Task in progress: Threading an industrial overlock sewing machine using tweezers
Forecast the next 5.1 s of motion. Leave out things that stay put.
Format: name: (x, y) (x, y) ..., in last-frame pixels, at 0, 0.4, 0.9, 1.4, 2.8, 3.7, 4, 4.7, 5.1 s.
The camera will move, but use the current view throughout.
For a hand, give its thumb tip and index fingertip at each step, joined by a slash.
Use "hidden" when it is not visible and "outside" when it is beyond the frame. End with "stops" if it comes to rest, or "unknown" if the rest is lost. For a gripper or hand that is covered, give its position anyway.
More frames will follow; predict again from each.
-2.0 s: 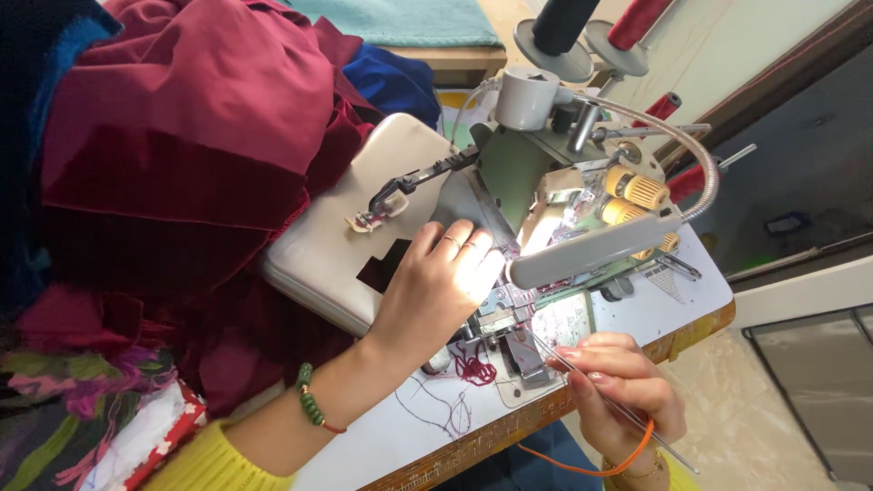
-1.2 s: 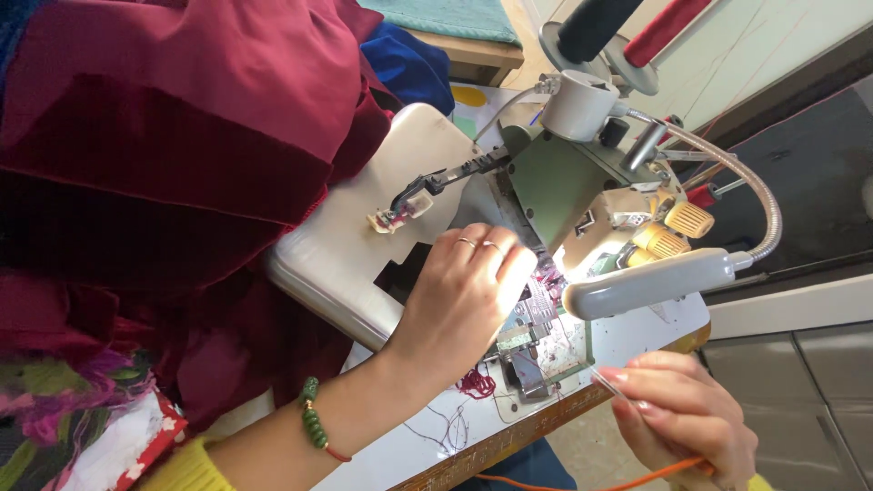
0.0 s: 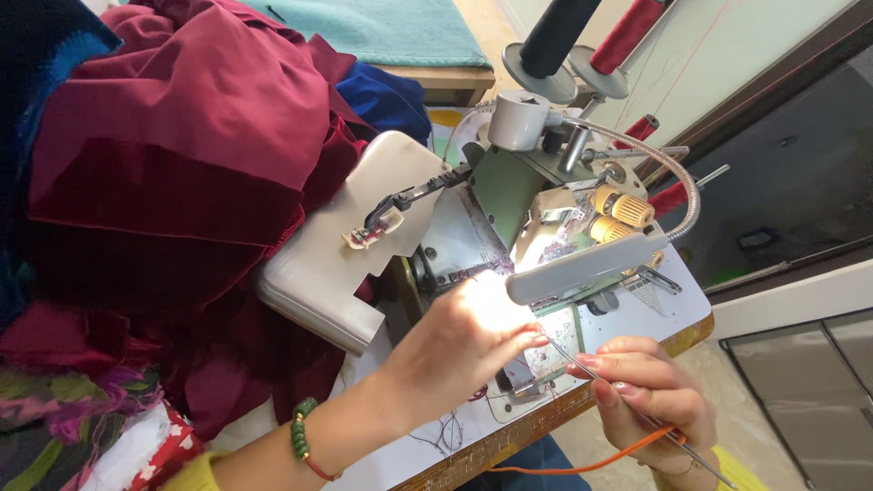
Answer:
metal tweezers: (641, 413) (641, 406) (648, 409) (700, 416) (587, 344) (571, 371) (587, 371) (600, 385) (594, 374)
orange cord: (614, 457) (619, 454) (628, 454) (679, 483) (573, 392) (532, 389) (542, 399) (554, 404) (548, 399)
thin red sewing thread: (540, 331) (530, 315) (532, 316) (529, 316) (555, 398) (528, 344) (535, 346) (555, 357) (548, 350)
left hand: (543, 336)/(527, 335) (521, 316)/(491, 323) (524, 313)/(508, 321) (518, 318)/(528, 297) (547, 400)/(538, 406) (525, 350)/(515, 362) (525, 351)/(502, 367) (544, 376)/(560, 336) (547, 363)/(551, 346)
right hand: (603, 387)/(636, 407) (607, 383)/(634, 399) (611, 382)/(642, 399) (725, 425)/(699, 406) (570, 351)/(560, 328) (533, 363)/(530, 330) (545, 349)/(542, 350) (564, 363)/(559, 356) (556, 347)/(551, 347)

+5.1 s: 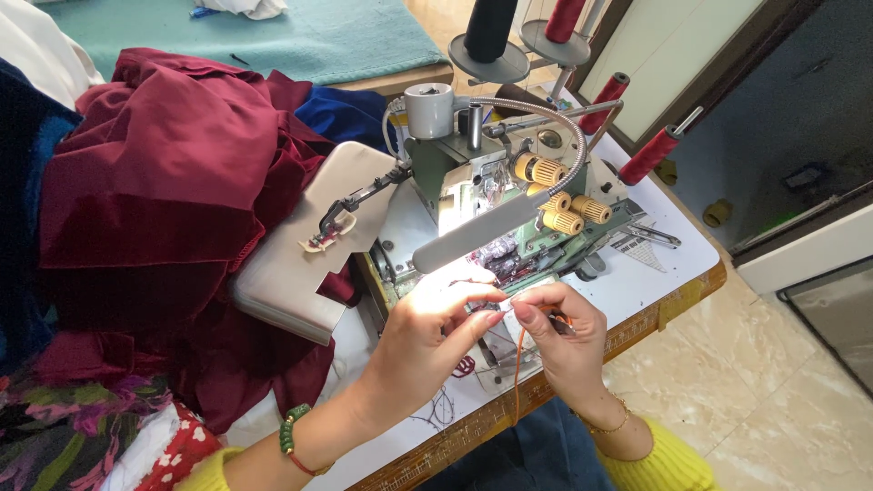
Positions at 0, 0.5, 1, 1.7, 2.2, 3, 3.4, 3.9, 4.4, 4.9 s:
metal tweezers: (559, 325) (562, 323) (551, 334) (551, 328) (524, 323) (530, 318) (545, 309) (567, 303) (510, 299) (492, 298)
orange cord: (518, 355) (520, 351) (505, 361) (515, 356) (496, 357) (503, 353) (511, 346) (534, 344) (509, 344) (535, 314)
thin red sewing thread: (507, 308) (508, 307) (510, 320) (494, 302) (478, 298) (489, 299) (487, 283) (485, 284) hidden hidden
left hand: (498, 318)/(505, 302) (493, 308)/(490, 328) (506, 321)/(507, 316) (482, 290)/(479, 321) (473, 286)/(458, 319) (488, 299)/(486, 294) (478, 284)/(448, 294) (480, 291)/(460, 298) (501, 314)/(495, 331) (487, 290)/(478, 312)
right hand: (519, 305)/(518, 307) (527, 301)/(527, 314) (523, 309)/(520, 332) (523, 316)/(511, 308) (476, 311)/(484, 304) (485, 307)/(490, 311) (550, 292)/(520, 283) (568, 333)/(549, 319) (539, 339)/(517, 348) (545, 320)/(551, 317)

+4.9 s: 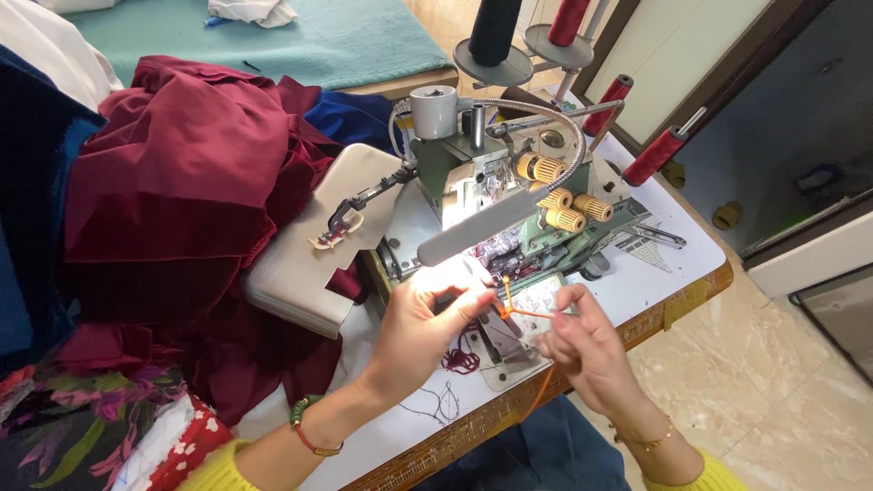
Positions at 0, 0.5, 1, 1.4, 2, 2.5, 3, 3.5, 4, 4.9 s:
metal tweezers: (495, 297) (499, 300) (500, 291) (559, 306) (536, 318) (516, 312) (508, 308) (524, 317) (537, 331) (587, 331)
orange cord: (539, 315) (523, 331) (528, 382) (543, 375) (531, 388) (522, 385) (517, 386) (514, 386) (515, 389) (535, 391)
left hand: (490, 290)/(481, 312) (508, 296)/(508, 310) (502, 295)/(505, 301) (456, 260)/(457, 257) (440, 252)/(426, 273) (435, 248)/(452, 254) (439, 248)/(455, 254) (431, 237)/(449, 239) (438, 255)/(440, 246) (510, 332)/(499, 313)
right hand: (549, 320)/(555, 317) (501, 334)/(537, 289) (502, 322)/(511, 306) (554, 311)/(565, 302) (511, 313)/(525, 308) (494, 303)/(511, 304) (492, 304)/(507, 307) (501, 304)/(516, 311) (519, 316)/(534, 325) (563, 330)/(583, 321)

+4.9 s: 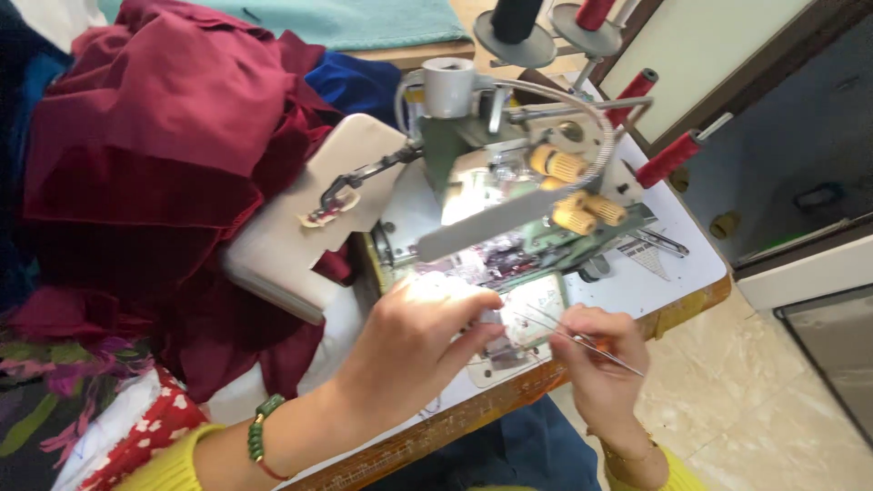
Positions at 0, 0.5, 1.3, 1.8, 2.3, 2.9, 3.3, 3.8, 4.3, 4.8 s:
metal tweezers: (580, 341) (534, 347) (532, 375) (561, 396) (515, 372) (539, 380) (498, 422) (545, 395) (585, 362) (537, 418)
orange cord: (519, 398) (530, 400) (556, 421) (551, 450) (513, 411) (539, 373) (576, 428) hidden hidden hidden
thin red sewing thread: hidden hidden hidden hidden hidden hidden hidden hidden (474, 336) (516, 425)
left hand: (503, 335)/(494, 314) (567, 435)/(535, 408) (536, 421)/(534, 426) (548, 421)/(536, 436) (509, 419)/(506, 426) (530, 420)/(519, 445) (495, 444)/(489, 453) (550, 459)/(533, 463) (472, 340)/(456, 332) (527, 449)/(520, 449)
right hand: (556, 337)/(578, 330) (543, 385)/(547, 376) (562, 412)/(538, 381) (550, 408)/(542, 406) (508, 415)/(515, 411) (552, 375)/(547, 384) (588, 420)/(574, 425) (534, 402)/(526, 388) (589, 355)/(562, 362) (500, 391)/(495, 384)

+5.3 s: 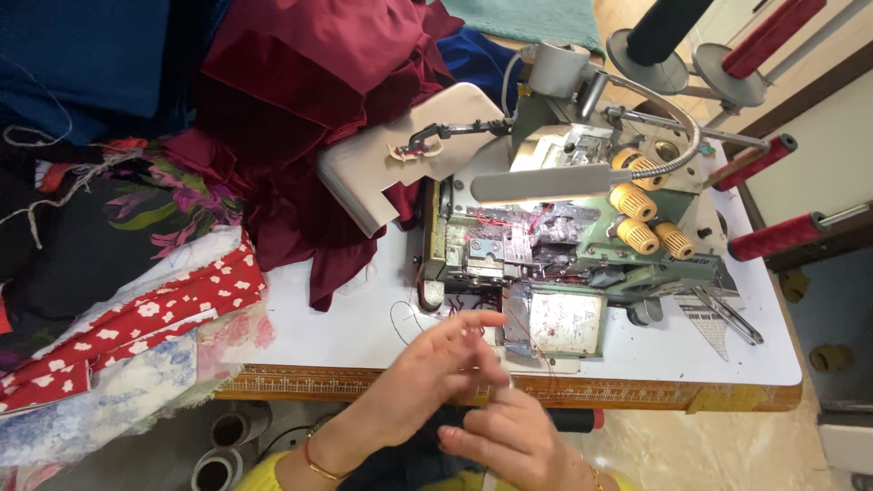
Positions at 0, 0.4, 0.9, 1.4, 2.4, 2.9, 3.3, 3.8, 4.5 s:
metal tweezers: (501, 409) (545, 378) (579, 382) (558, 315) (548, 311) (575, 321) (588, 327) (587, 315) (554, 310)
thin red sewing thread: (488, 348) (502, 347) (543, 324) (523, 276) (516, 256) (494, 235) (515, 234) (506, 236) (508, 235)
left hand: (475, 337)/(503, 326) (482, 360)/(475, 358) (534, 321)/(535, 318) (518, 265)/(519, 271) (501, 233)/(482, 259) (484, 227)/(462, 234) (514, 236)/(477, 269) (501, 231)/(482, 270) (502, 227)/(480, 266)
right hand: (452, 440)/(447, 426) (516, 352)/(525, 332) (539, 334)/(545, 334) (524, 283)/(523, 292) (543, 277)/(525, 282) (636, 360)/(572, 305) (663, 384)/(592, 326) (583, 316)/(586, 306) (541, 299)/(546, 266)

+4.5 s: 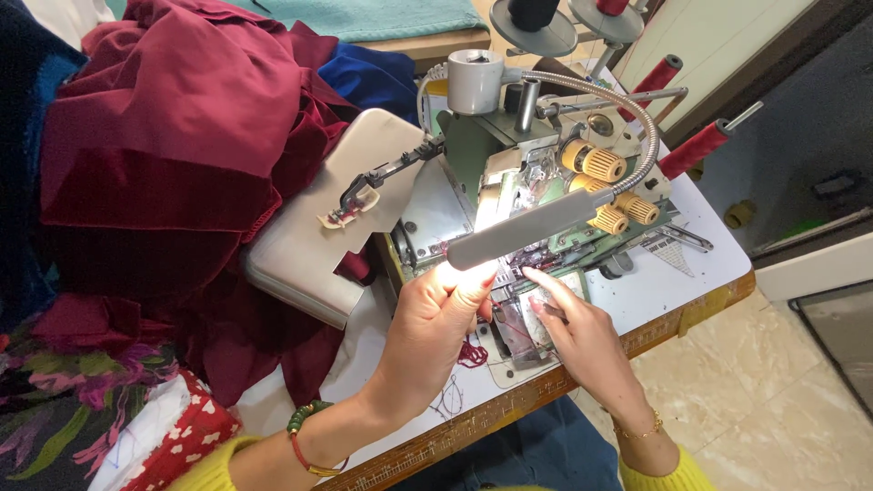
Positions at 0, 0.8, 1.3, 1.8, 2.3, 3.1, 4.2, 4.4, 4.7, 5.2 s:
metal tweezers: (552, 312) (531, 317) (596, 321) (584, 332) (581, 339) (550, 325) (560, 360) (559, 359) (565, 359) (587, 363)
thin red sewing thread: (496, 278) (495, 274) (495, 275) (457, 262) (458, 266) (462, 278) (487, 277) (485, 278) (491, 274) (490, 257)
left hand: (488, 273)/(482, 322) (489, 272)/(481, 324) (492, 279)/(491, 339) (450, 268)/(476, 320) (448, 271)/(472, 316) (451, 267)/(463, 310) (474, 274)/(464, 306) (477, 274)/(462, 310) (478, 273)/(476, 293) (472, 292)/(477, 293)
right hand: (536, 307)/(526, 270) (511, 308)/(508, 291) (588, 321)/(538, 316) (598, 344)/(600, 326) (562, 337)/(575, 323) (536, 328)/(552, 325) (540, 351)/(558, 352) (543, 351)/(560, 353) (554, 352)/(567, 355) (577, 366)/(584, 361)

